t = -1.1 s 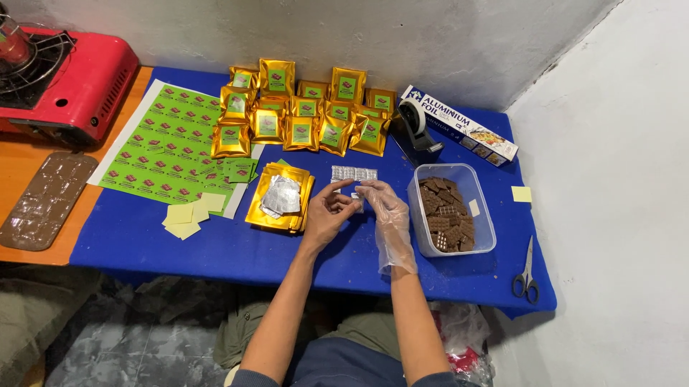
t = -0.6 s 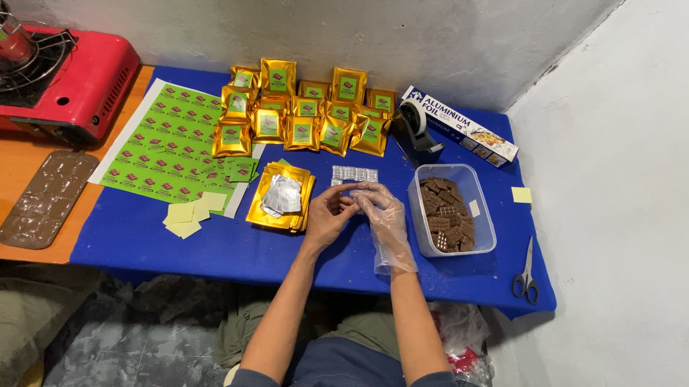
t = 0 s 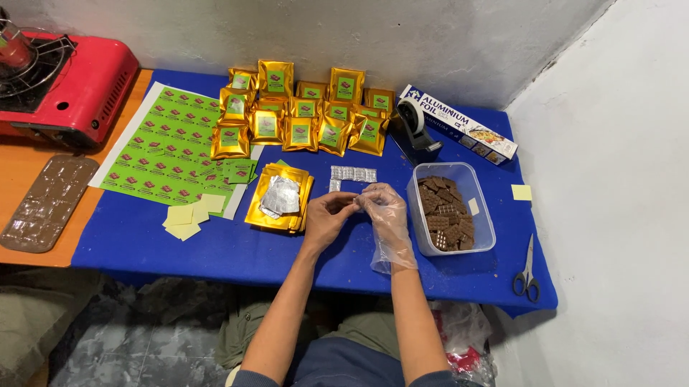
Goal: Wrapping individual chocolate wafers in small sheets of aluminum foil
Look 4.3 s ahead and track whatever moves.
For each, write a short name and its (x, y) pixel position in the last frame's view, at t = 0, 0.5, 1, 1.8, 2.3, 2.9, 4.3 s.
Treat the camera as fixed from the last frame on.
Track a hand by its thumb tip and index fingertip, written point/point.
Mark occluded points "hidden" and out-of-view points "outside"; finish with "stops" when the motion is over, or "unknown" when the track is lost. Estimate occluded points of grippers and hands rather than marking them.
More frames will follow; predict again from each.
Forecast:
foil-wrapped chocolate wafer: (358, 201) (360, 201) (356, 202) (354, 199) (357, 188) (348, 187) (347, 186)
left hand: (362, 204)/(359, 192) (359, 203)/(356, 195) (358, 201)/(353, 195) (352, 196)/(350, 195) (345, 190)/(340, 185) (332, 200)/(329, 173) (340, 200)/(342, 179)
right hand: (357, 197)/(359, 199) (358, 195)/(364, 202) (357, 193)/(357, 197) (351, 199)/(353, 198) (358, 189)/(363, 182) (351, 188)/(354, 183) (347, 193)/(353, 181)

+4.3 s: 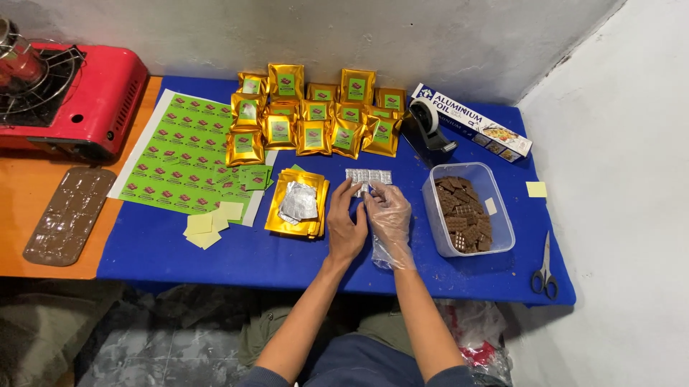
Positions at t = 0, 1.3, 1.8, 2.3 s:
small aluminum foil sheet: (300, 201) (321, 196) (302, 191) (367, 199)
left hand: (359, 204)/(361, 184) (289, 210)/(278, 197) (301, 197)/(298, 201) (359, 203)/(358, 197)
right hand: (364, 195)/(370, 183) (324, 189)/(327, 178) (325, 175)/(325, 168) (367, 190)/(370, 195)

